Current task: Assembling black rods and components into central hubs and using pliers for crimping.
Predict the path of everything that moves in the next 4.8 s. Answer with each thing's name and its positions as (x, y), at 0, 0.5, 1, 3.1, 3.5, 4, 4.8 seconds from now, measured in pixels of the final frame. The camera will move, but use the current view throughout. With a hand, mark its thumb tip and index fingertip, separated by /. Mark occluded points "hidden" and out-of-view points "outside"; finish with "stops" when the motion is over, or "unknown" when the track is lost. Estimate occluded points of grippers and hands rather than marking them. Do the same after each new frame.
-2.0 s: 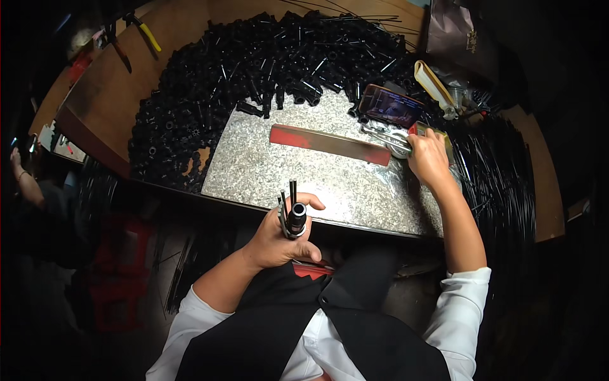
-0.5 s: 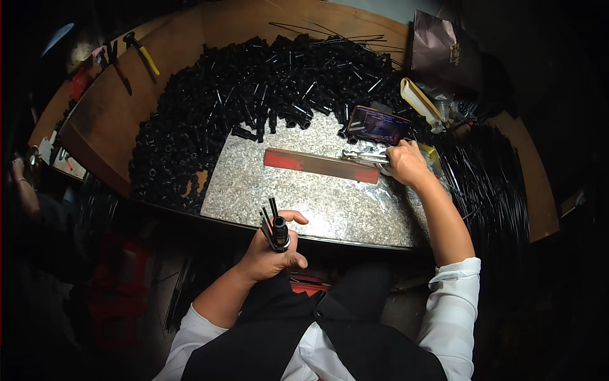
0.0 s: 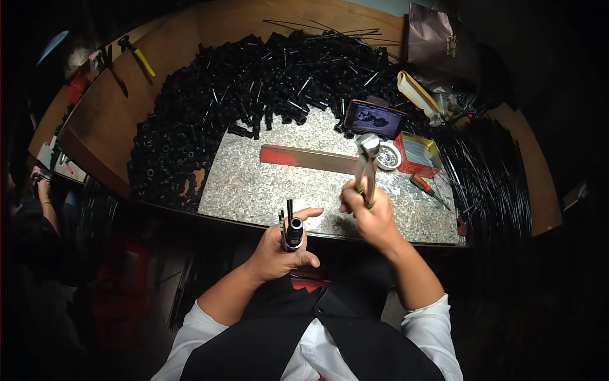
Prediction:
bundle of black rods with hub: (292, 231) (288, 235) (275, 227) (266, 225) (262, 226) (261, 223) (274, 219)
green-handled pliers: (366, 173) (331, 202) (321, 218) (304, 222) (289, 205) (300, 244) (306, 240)
left hand: (320, 265)/(313, 209) (319, 266)/(309, 208) (309, 259)/(294, 197) (291, 260)/(287, 203) (283, 265)/(288, 203) (284, 258)/(294, 220) (309, 253)/(302, 224)
right hand: (350, 189)/(346, 194) (318, 212)/(320, 208) (299, 237)/(298, 234) (289, 239)/(289, 233) (282, 243)/(283, 229) (350, 249)/(324, 222) (350, 243)/(326, 218)

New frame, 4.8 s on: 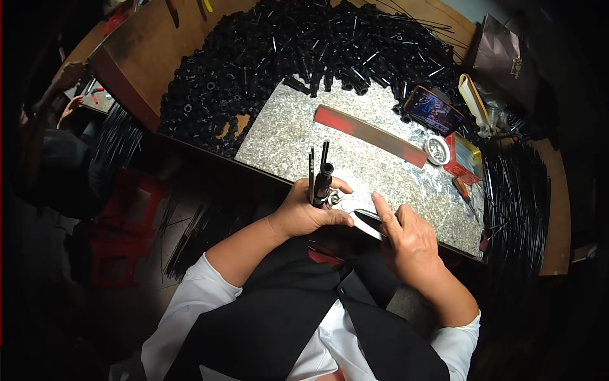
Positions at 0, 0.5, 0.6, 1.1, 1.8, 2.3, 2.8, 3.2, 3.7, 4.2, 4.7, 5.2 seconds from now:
bundle of black rods with hub: (321, 183) (315, 187) (318, 189) (312, 183) (325, 209) (479, 234) (383, 198) (361, 204) (390, 198) (382, 199) (388, 192) (390, 189)
green-handled pliers: (366, 212) (365, 224) (368, 225) (368, 214) (438, 214) stops
left hand: (349, 228)/(346, 195) (341, 231)/(340, 206) (344, 231)/(341, 210) (342, 216)/(341, 188) (251, 119)/(259, 156) (358, 243)/(354, 245) (381, 202)/(377, 158) (400, 167)/(397, 157) (401, 171)/(392, 165) (397, 154)/(398, 154) (319, 86)/(321, 75) (230, 111)/(230, 105)
right hand: (391, 227)/(378, 195) (392, 241)/(380, 204) (395, 243)/(381, 207) (387, 239)/(380, 200) (335, 268)/(343, 227) (449, 230)/(441, 220) (348, 245)/(354, 243) (330, 253)/(338, 243) (379, 201)/(393, 204) (383, 185)/(387, 190) (403, 171)/(402, 164) (404, 162)/(409, 169)

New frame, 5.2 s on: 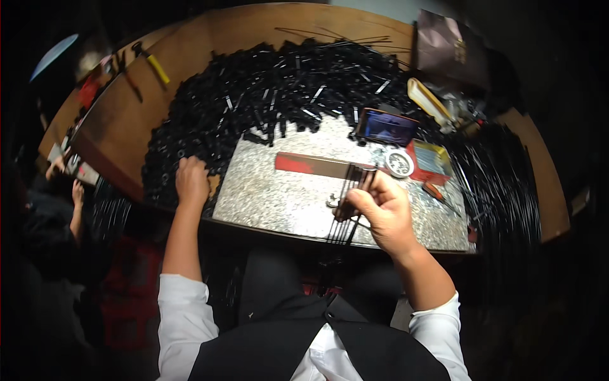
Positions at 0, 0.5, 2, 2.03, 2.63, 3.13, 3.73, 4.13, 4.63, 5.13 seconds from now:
bundle of black rods with hub: (344, 219) (350, 223) (340, 225) (340, 225) (338, 226) (338, 227) (336, 228) (334, 228) (333, 228) (327, 230)
small black notched hub: hidden hidden (326, 149) (326, 150) (340, 159) (342, 162) (342, 164) (339, 163) (337, 167) (328, 179)
left hand: (204, 173)/(203, 167) (202, 173)/(202, 169) (325, 160)/(329, 137) (324, 160)/(328, 138) (331, 182)/(345, 150) (340, 182)/(350, 151) (339, 182)/(348, 152) (338, 179)/(346, 152) (330, 178)/(339, 157) (321, 188)/(327, 169)
right hand: (352, 192)/(359, 196) (355, 191)/(359, 195) (339, 194)/(345, 197) (338, 195)/(344, 197) (337, 192)/(341, 194) (335, 193)/(341, 196) (336, 193)/(336, 196) (336, 192)/(329, 192) (336, 194)/(325, 195) (330, 209)/(318, 203)

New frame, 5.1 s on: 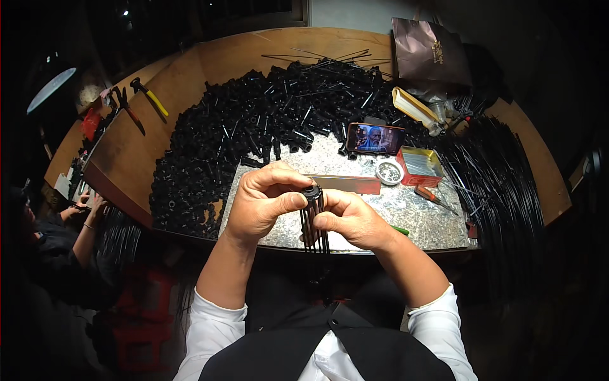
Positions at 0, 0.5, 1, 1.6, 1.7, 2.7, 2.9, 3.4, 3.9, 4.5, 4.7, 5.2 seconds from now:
bundle of black rods with hub: (315, 237) (307, 244) (316, 241) (291, 237) (294, 238) (283, 249) (285, 253) (288, 253) (292, 259) (291, 245) (291, 243) (291, 255)
green-handled pliers: (400, 231) (400, 231) (400, 231) (400, 231) (400, 231) (400, 231) (400, 231) (353, 223) (364, 209) (344, 219) (335, 222) (330, 250)
small black notched hub: (310, 191) (304, 211) (316, 203) (279, 194) (280, 198) (271, 210) (274, 210) (273, 219) (282, 228) (288, 233) (287, 234) (288, 248)
left hand: (304, 200)/(307, 182) (286, 211)/(294, 199) (304, 200)/(312, 171) (286, 203)/(280, 182) (288, 208)/(282, 187) (286, 204)/(276, 202) (284, 205)/(274, 202) (290, 215)/(284, 214) (301, 225)/(293, 228) (321, 252)/(296, 217) (319, 245)/(298, 217) (320, 265)/(307, 245)
right hand: (316, 218)/(306, 215) (308, 243)/(301, 238) (315, 236)/(306, 231) (290, 222)/(290, 218) (290, 223)/(289, 222) (301, 245)/(310, 240) (324, 246)/(334, 243) (369, 239)/(380, 230) (373, 236)/(379, 236) (370, 214)/(379, 205) (366, 219)/(370, 208) (367, 256)/(376, 247)

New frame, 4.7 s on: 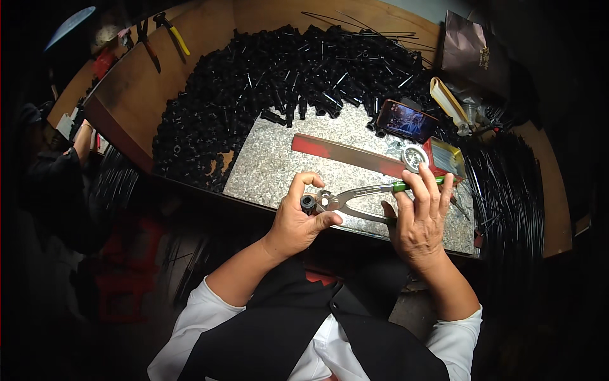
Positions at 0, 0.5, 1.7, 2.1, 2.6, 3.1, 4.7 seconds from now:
bundle of black rods with hub: (309, 212) (306, 226) (306, 240) (302, 235) (300, 229) (303, 238) (319, 254)
green-handled pliers: (373, 201) (357, 231) (348, 249) (345, 249) (374, 217) (408, 156) (397, 192)
small black notched hub: (307, 202) (303, 217) (304, 233) (301, 228) (299, 222) (303, 232) (319, 248)
left hand: (342, 221)/(321, 185) (337, 242)/(323, 217) (328, 270)/(330, 228) (325, 266)/(327, 227) (329, 253)/(322, 201) (329, 263)/(318, 202) (353, 274)/(341, 204)
right hand: (392, 202)/(400, 193) (382, 241)/(395, 234) (381, 269)/(362, 238) (362, 270)/(352, 253) (384, 233)/(387, 227) (427, 164)/(423, 160) (352, 204)/(347, 207)

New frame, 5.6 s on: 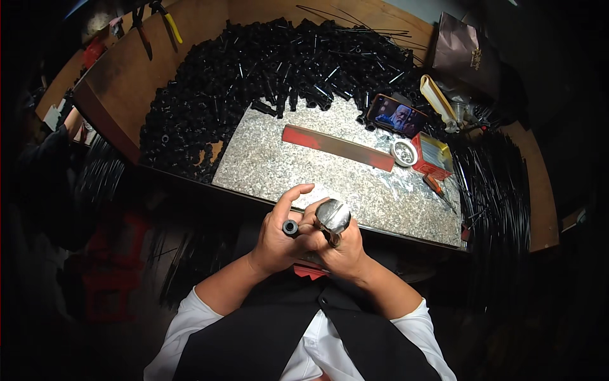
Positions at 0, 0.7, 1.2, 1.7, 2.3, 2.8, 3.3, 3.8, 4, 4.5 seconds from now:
bundle of black rods with hub: (292, 234) (290, 232) (281, 231) (271, 223) (281, 224) (284, 223) (284, 226) (216, 192) (153, 199) hidden
green-handled pliers: (332, 223) (330, 236) (314, 190) (323, 234) (335, 227) (330, 231) (330, 234) (346, 210) (379, 185) (372, 189)
small black notched hub: (290, 228) (288, 226) (278, 224) (267, 216) (278, 219) (281, 217) (281, 219) (207, 186) (44, 180) hidden
left hand: (318, 245)/(307, 189) (319, 237)/(304, 184) (302, 255)/(295, 182) (301, 248)/(296, 187) (320, 242)/(304, 191) (320, 246)/(306, 188) (322, 245)/(311, 195) (201, 206)/(229, 148) (32, 207)/(58, 138) (176, 192)/(183, 196)
right hand: (304, 235)/(308, 227) (306, 233)/(305, 224) (297, 236)/(308, 218) (349, 255)/(328, 216) (360, 232)/(339, 208) (362, 243)/(339, 211) (364, 248)/(338, 220) (359, 241)/(351, 201) (379, 207)/(383, 175) (455, 205)/(460, 191)

